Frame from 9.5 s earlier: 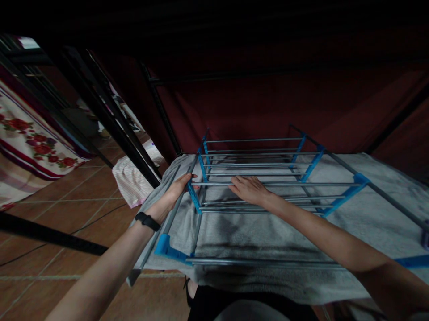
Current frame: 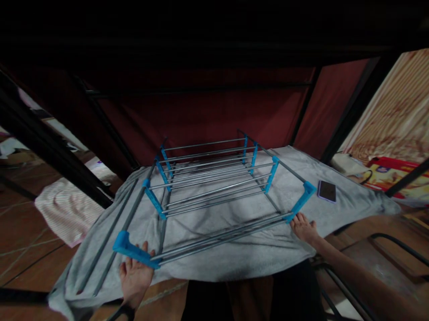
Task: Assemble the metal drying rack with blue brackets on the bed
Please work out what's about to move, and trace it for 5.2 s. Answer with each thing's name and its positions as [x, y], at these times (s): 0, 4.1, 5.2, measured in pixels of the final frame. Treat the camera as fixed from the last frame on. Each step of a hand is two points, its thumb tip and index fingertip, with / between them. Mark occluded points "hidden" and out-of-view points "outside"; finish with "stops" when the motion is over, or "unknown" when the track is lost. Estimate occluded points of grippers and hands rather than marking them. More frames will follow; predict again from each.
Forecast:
left hand: [150, 255]/[144, 245] [140, 253]/[139, 246] unknown

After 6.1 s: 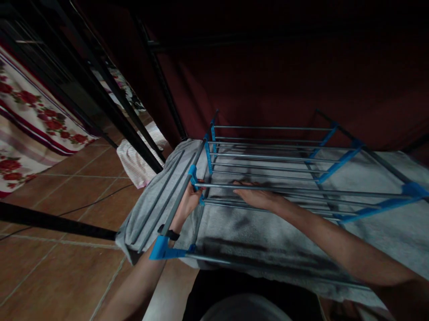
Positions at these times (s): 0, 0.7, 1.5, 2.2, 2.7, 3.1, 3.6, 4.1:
left hand: [204, 188]/[203, 183] [205, 187]/[203, 187] [204, 189]/[203, 186] [204, 187]/[204, 186] [204, 188]/[203, 184] [202, 184]/[199, 174] [202, 179]/[196, 168] [200, 178]/[197, 167]
right hand: [236, 192]/[233, 193] [232, 194]/[232, 197] [230, 194]/[230, 199] [227, 197]/[234, 199] [231, 196]/[231, 197] [243, 192]/[235, 187] [242, 184]/[236, 186] [236, 186]/[234, 185]

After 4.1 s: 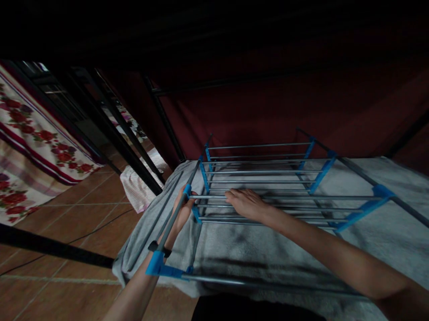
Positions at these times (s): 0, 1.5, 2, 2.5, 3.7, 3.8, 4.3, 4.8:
metal drying rack with blue brackets: [264, 199] [258, 199] [271, 195] [276, 192] stops
right hand: [227, 200]/[227, 200] [225, 200]/[227, 197] [264, 192]/[259, 191] [282, 194]/[279, 194] [372, 183]/[362, 184] [372, 183]/[362, 184] [370, 184]/[361, 185] [367, 181]/[356, 185]

